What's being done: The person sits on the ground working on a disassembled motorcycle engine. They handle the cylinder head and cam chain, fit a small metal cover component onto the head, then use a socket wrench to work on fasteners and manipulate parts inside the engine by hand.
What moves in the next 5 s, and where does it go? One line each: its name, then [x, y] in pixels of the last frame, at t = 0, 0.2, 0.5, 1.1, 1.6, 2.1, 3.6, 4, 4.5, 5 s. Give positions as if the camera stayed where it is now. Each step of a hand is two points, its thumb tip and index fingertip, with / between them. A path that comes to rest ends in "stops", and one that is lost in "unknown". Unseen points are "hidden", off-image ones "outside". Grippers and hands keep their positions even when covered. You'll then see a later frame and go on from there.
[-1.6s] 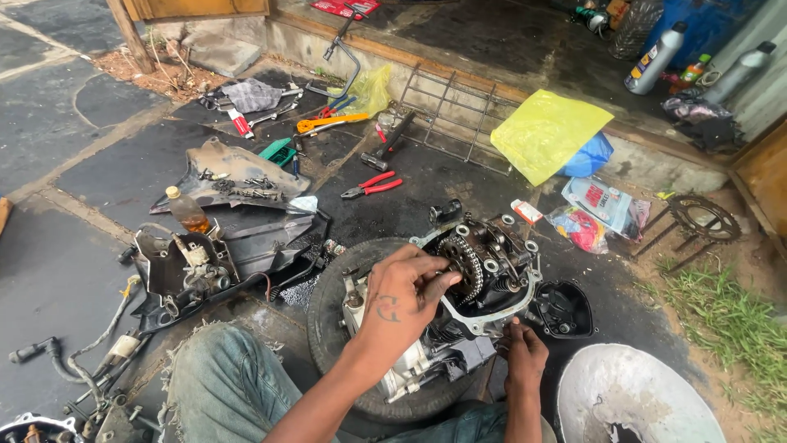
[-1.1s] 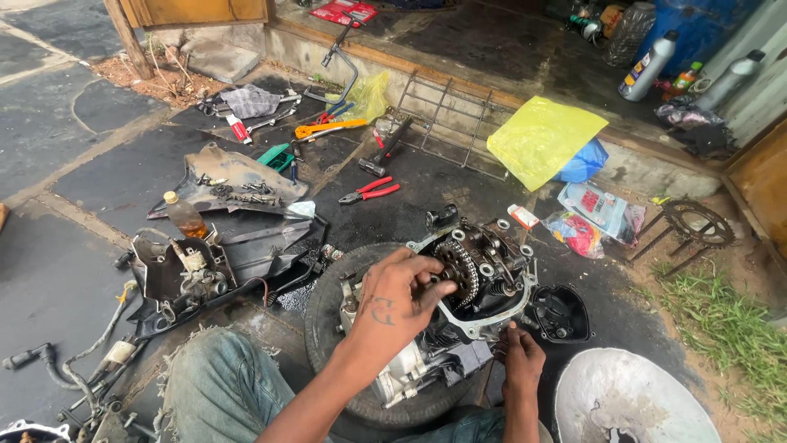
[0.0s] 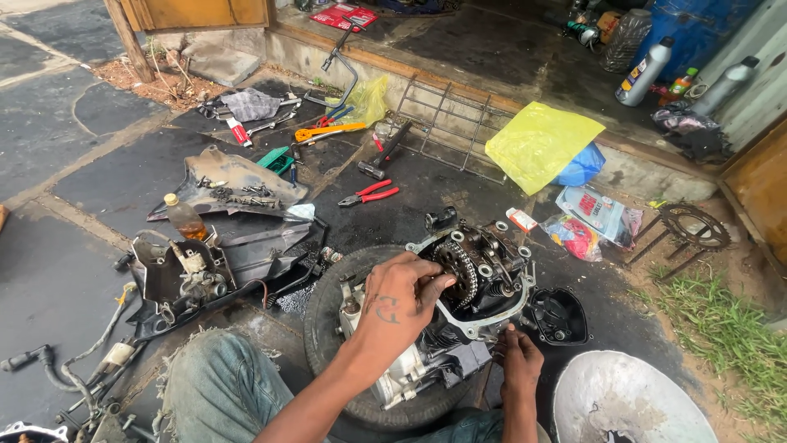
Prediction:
left hand: [451, 279]/[439, 274] [450, 280]/[437, 277] [449, 280]/[437, 276] [443, 281]/[441, 274] [446, 277]/[432, 269] [454, 286]/[445, 280] [444, 280]/[434, 270] [436, 285]/[429, 284] [440, 284]/[430, 271] [433, 306]/[429, 296]

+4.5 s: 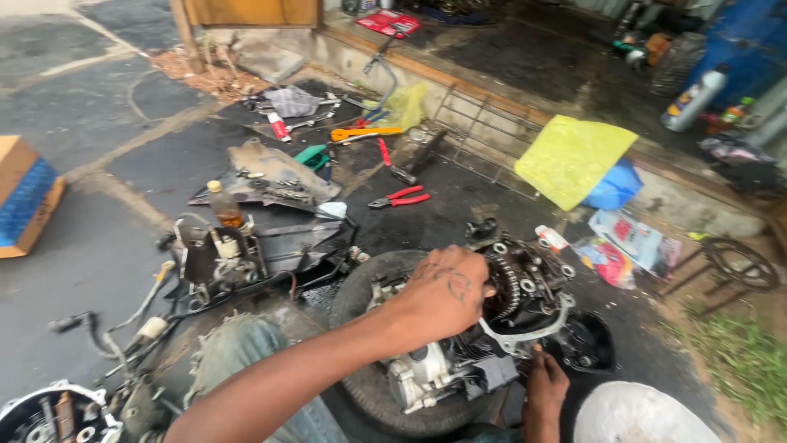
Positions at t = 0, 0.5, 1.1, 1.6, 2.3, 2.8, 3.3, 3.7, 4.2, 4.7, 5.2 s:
left hand: [485, 292]/[475, 279] [478, 313]/[473, 303] [485, 319]/[489, 309] [476, 309]/[482, 299] [481, 309]/[482, 294] [500, 298]/[491, 288] [491, 318]/[490, 307] [486, 302]/[480, 286] [484, 303]/[481, 304] [407, 278]/[401, 269] [367, 268]/[359, 275]
right hand: [537, 349]/[528, 350] [532, 340]/[528, 346] [572, 315]/[577, 303] [568, 317]/[572, 310] [569, 311]/[570, 300] [589, 311]/[588, 307] [546, 360]/[535, 365] [531, 355]/[523, 363] [530, 356]/[518, 365] [594, 361]/[583, 365] [584, 346]/[585, 331]

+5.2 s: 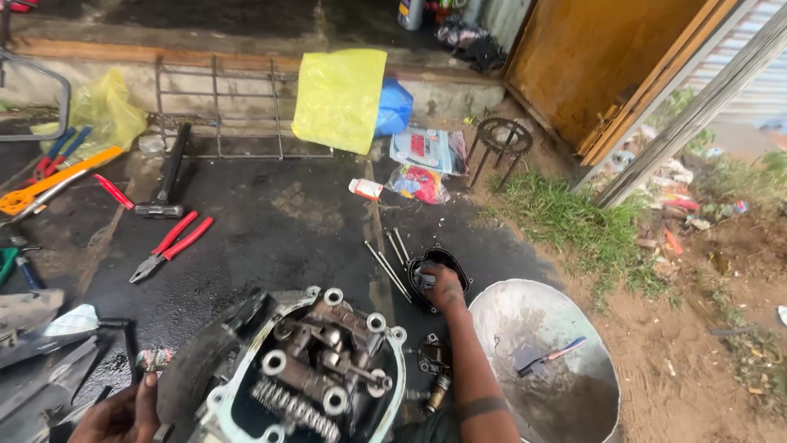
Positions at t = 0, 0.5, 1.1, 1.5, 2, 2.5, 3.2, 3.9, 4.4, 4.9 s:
small square metal engine cover: [433, 354] [433, 354] [423, 354] hidden hidden hidden outside outside outside outside
left hand: [154, 378]/[150, 391] [157, 371]/[148, 388] [161, 371]/[149, 380] [162, 373]/[149, 376] [132, 378]/[124, 382] outside outside outside outside outside
right hand: [432, 282]/[427, 268] [429, 284]/[429, 263] [422, 349]/[419, 330] [398, 347]/[394, 324] [401, 346]/[402, 308] outside/[426, 426] outside outside unknown

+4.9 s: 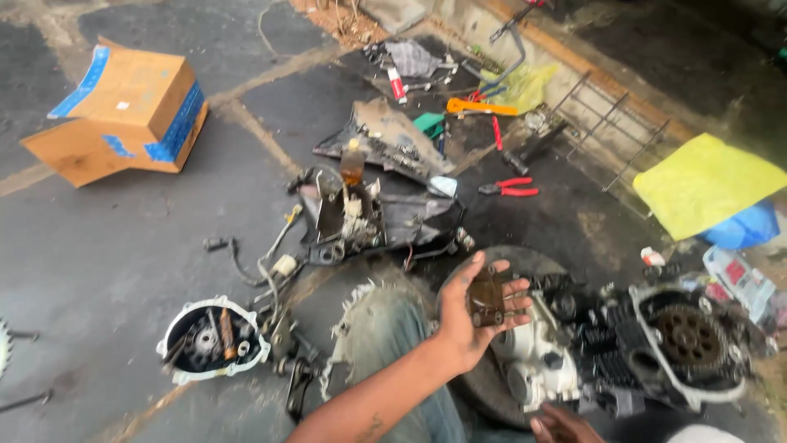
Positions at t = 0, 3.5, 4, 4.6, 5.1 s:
small square metal engine cover: [488, 297] [659, 401] [582, 426] [574, 433] [594, 423]
grey checked cloth rag: [412, 58] hidden outside outside [594, 432]
left hand: [477, 255]/[515, 264] [617, 318]/[721, 359] [592, 376]/[641, 418] [570, 376]/[625, 414] [557, 363]/[617, 404]

